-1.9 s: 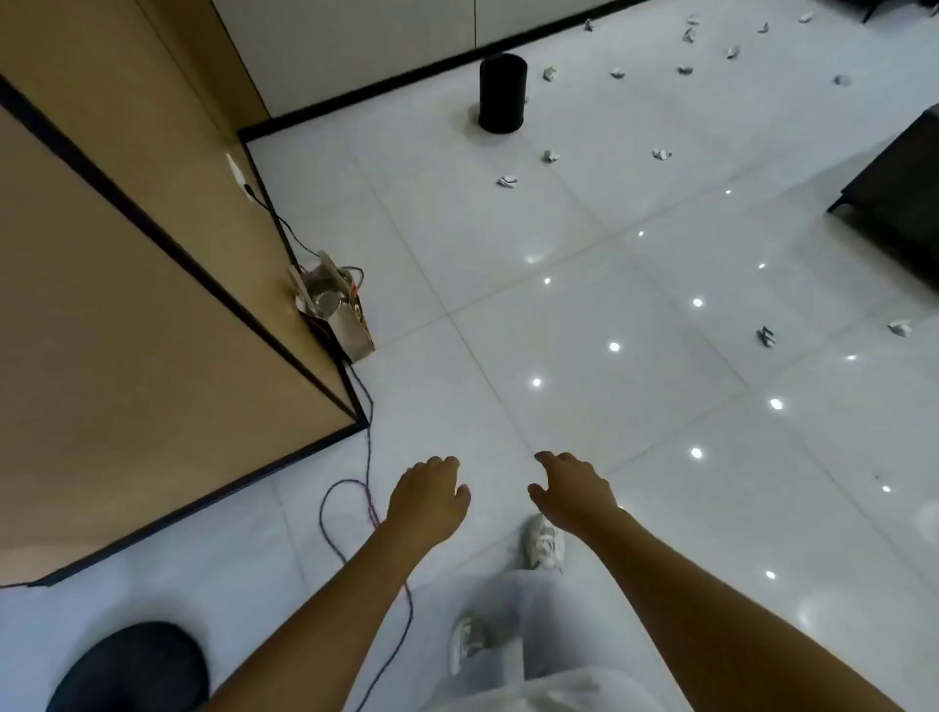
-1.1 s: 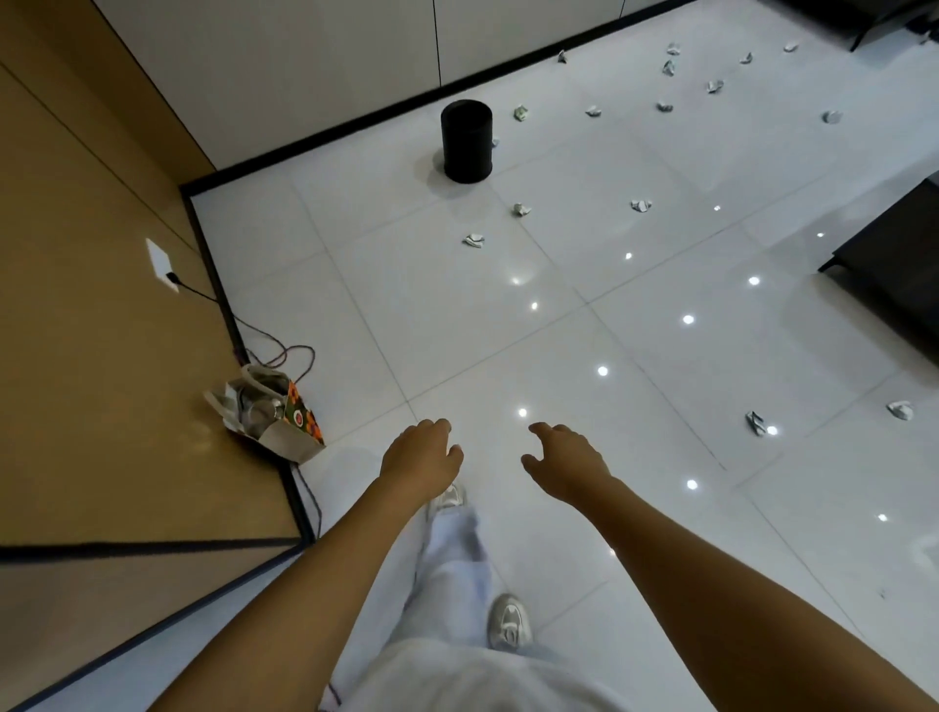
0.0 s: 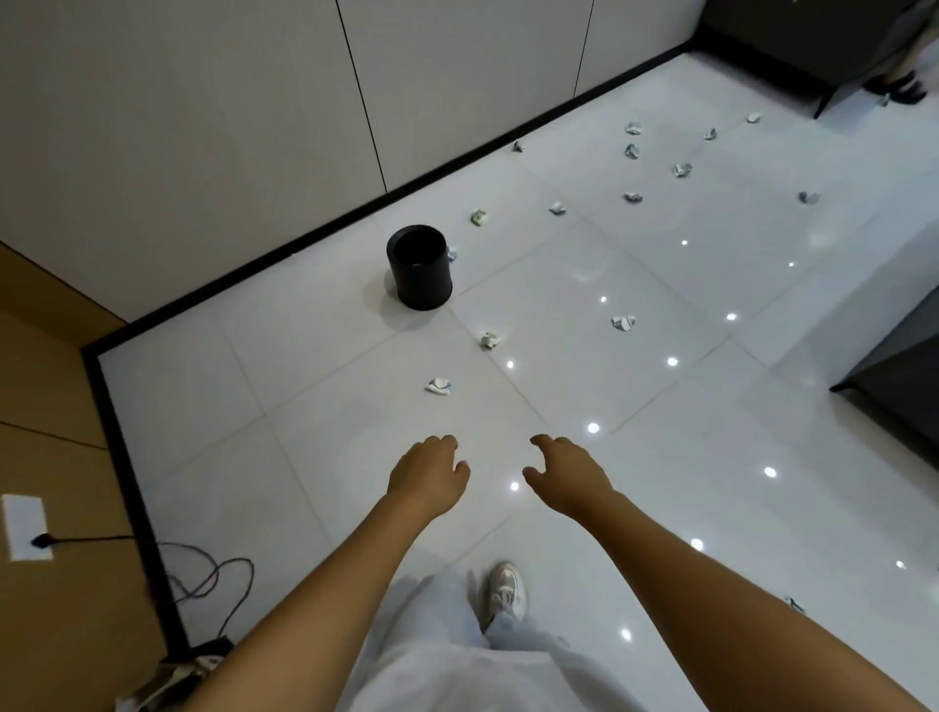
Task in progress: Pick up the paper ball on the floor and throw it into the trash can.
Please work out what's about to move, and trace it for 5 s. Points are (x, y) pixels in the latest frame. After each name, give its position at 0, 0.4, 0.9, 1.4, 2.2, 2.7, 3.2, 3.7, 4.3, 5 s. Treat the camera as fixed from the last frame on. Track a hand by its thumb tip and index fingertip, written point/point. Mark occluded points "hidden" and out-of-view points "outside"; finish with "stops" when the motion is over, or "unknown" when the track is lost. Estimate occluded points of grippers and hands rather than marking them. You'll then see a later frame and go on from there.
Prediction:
green and white crumpled paper cup: (489, 341) (489, 341) (489, 341) (489, 341) (489, 341) (489, 341) (489, 342) (490, 340) (480, 307) (416, 311)
left hand: (462, 453)/(452, 444) (471, 325)/(462, 324) (483, 214)/(476, 217) (526, 152)/(514, 160) (473, 255)/(465, 260) (479, 322)/(473, 324) (481, 342)/(475, 343) (485, 335)/(475, 335) (481, 303)/(472, 300) (414, 308)/(409, 305)
right hand: (528, 465)/(535, 434) (524, 338)/(531, 321) (531, 224)/(537, 217) (559, 153)/(556, 149) (502, 242)/(497, 239) (499, 316)/(493, 308) (494, 343)/(484, 336) (492, 333)/(490, 336) (487, 298)/(478, 297) (446, 298)/(440, 295)

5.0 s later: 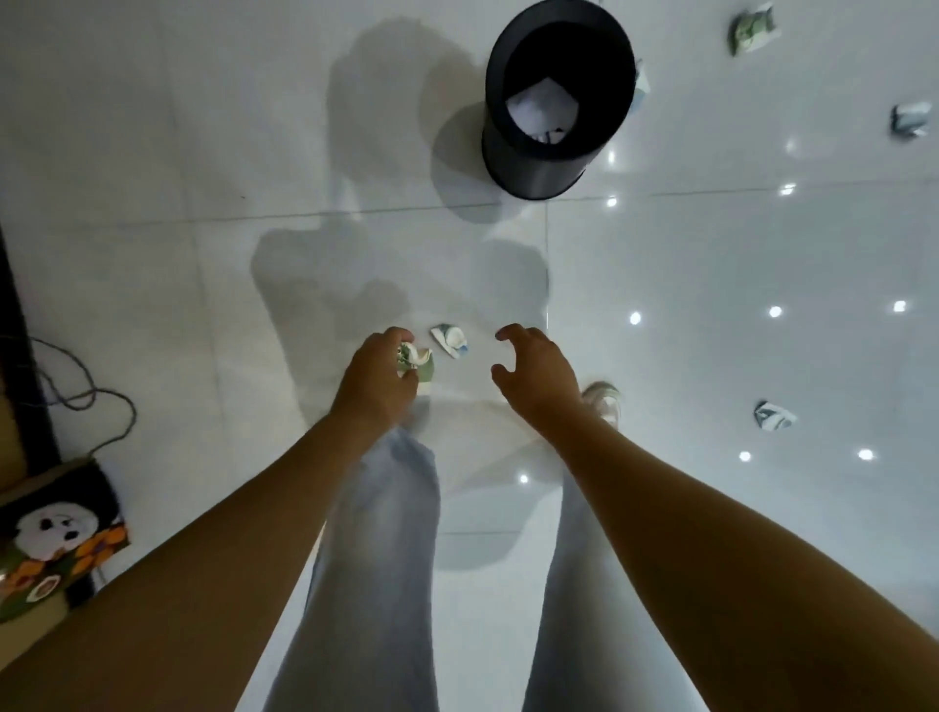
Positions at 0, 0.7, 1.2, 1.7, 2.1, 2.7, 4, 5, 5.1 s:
green and white crumpled paper cup: (415, 364) (378, 307) (404, 318) (399, 288) (391, 157) outside hidden hidden hidden
white and blue crumpled paper cup: (449, 341) (449, 341) (440, 335) (450, 301) (478, 206) (584, 76) hidden hidden hidden
left hand: (411, 367)/(411, 337) (379, 314)/(386, 294) (403, 323)/(408, 306) (402, 295)/(412, 267) (405, 188)/(417, 144) (520, 34)/outside outside outside outside
right hand: (498, 363)/(498, 331) (435, 340)/(447, 317) (441, 346)/(449, 325) (444, 318)/(466, 284) (464, 222)/(503, 175) (579, 78)/(615, 43) outside (797, 17)/outside (760, 37)/(760, 7)

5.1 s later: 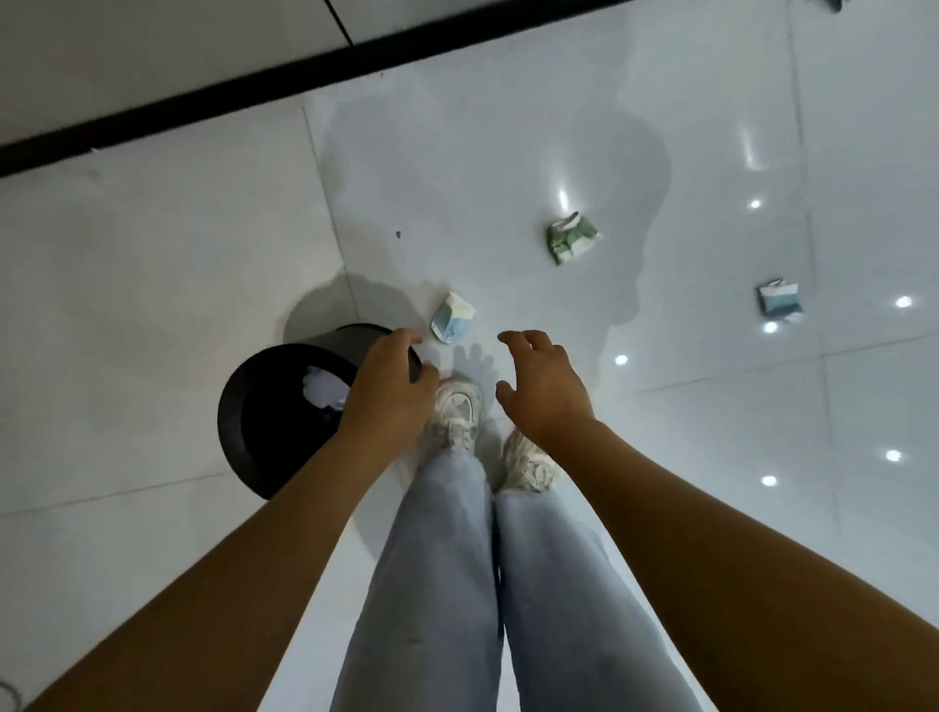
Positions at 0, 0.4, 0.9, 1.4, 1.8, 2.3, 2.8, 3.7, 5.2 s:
light blue crumpled paper cup: (452, 317) (452, 317) (447, 319) (458, 325) (439, 265) (489, 191) (494, 209) (465, 205) (80, 519)
green and white crumpled paper cup: (572, 236) (572, 236) (572, 236) (572, 236) (572, 236) (572, 236) (572, 236) (544, 213) (217, 495)
left hand: (429, 361)/(419, 339) (423, 292)/(414, 275) (422, 292)/(414, 283) (482, 343)/(462, 298) (466, 282)/(430, 238) (508, 214)/(481, 182) (503, 225)/(488, 198) (479, 223)/(456, 188) (84, 554)/(67, 499)
right hand: (502, 379)/(503, 329) (444, 342)/(442, 299) (439, 339)/(445, 296) (435, 372)/(454, 284) (477, 327)/(524, 213) (617, 219)/(650, 149) (567, 245)/(585, 203) (520, 233)/(548, 186) (176, 519)/(243, 444)

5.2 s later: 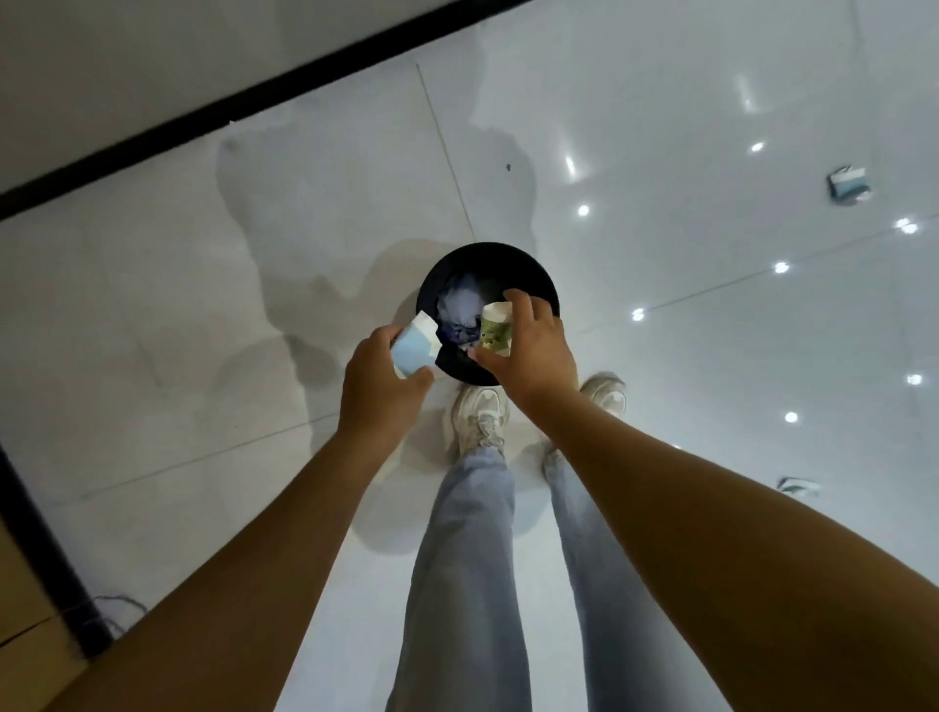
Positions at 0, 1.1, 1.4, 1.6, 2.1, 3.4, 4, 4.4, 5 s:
white and blue crumpled paper cup: (798, 487) (798, 487) (798, 487) (798, 487) (798, 487) (833, 489) outside outside outside
left hand: (432, 363)/(403, 331) (673, 357)/(662, 305) (841, 460)/(840, 398) (930, 527)/(932, 466) outside (864, 478)/(868, 462) outside outside outside
right hand: (472, 347)/(508, 290) (695, 392)/(729, 353) (833, 489)/(875, 459) (925, 555)/outside outside (825, 482)/(854, 493) outside outside outside

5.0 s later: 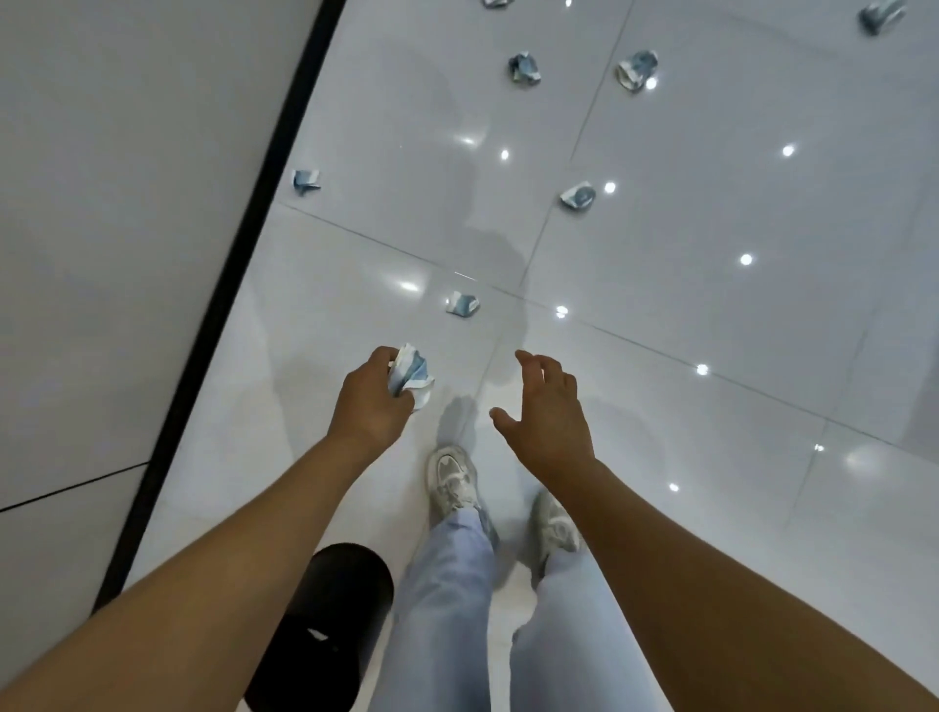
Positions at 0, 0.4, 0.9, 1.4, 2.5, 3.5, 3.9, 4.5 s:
white and blue crumpled paper cup: (411, 376) (398, 291) (393, 249) (403, 283) (172, 154) outside outside outside
blue and white crumpled paper cup: (462, 304) (462, 304) (462, 304) (453, 299) (241, 145) outside outside outside
left hand: (408, 393)/(406, 358) (397, 299)/(391, 275) (393, 254)/(388, 237) (405, 287)/(400, 272) (178, 171)/(168, 151) outside outside outside
right hand: (495, 405)/(522, 349) (460, 313)/(478, 266) (441, 293)/(452, 261) (453, 314)/(451, 289) (250, 169)/(236, 104) outside outside outside

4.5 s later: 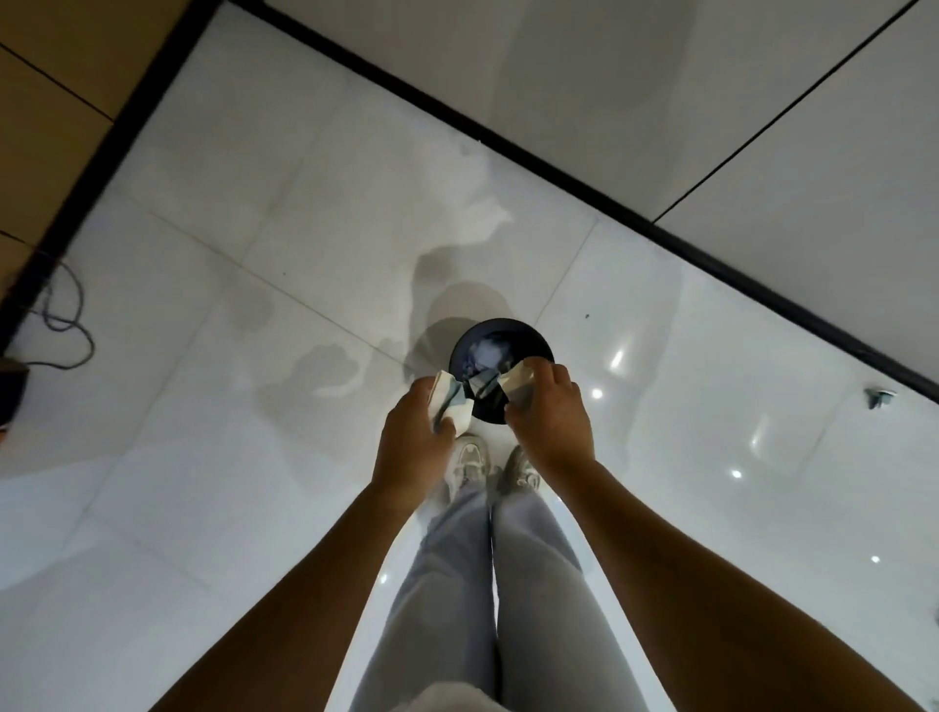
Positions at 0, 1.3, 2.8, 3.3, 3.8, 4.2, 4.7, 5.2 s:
small blue crumpled paper cup: (877, 398) (877, 398) (877, 398) (877, 398) (877, 398) (896, 408) outside outside
left hand: (452, 410)/(436, 376) (658, 413)/(648, 377) outside outside (909, 396)/(916, 388) (922, 408)/(926, 401) outside outside
right hand: (513, 404)/(527, 363) (706, 465)/(737, 435) outside outside (880, 401)/(914, 396) (904, 412)/(916, 406) outside outside

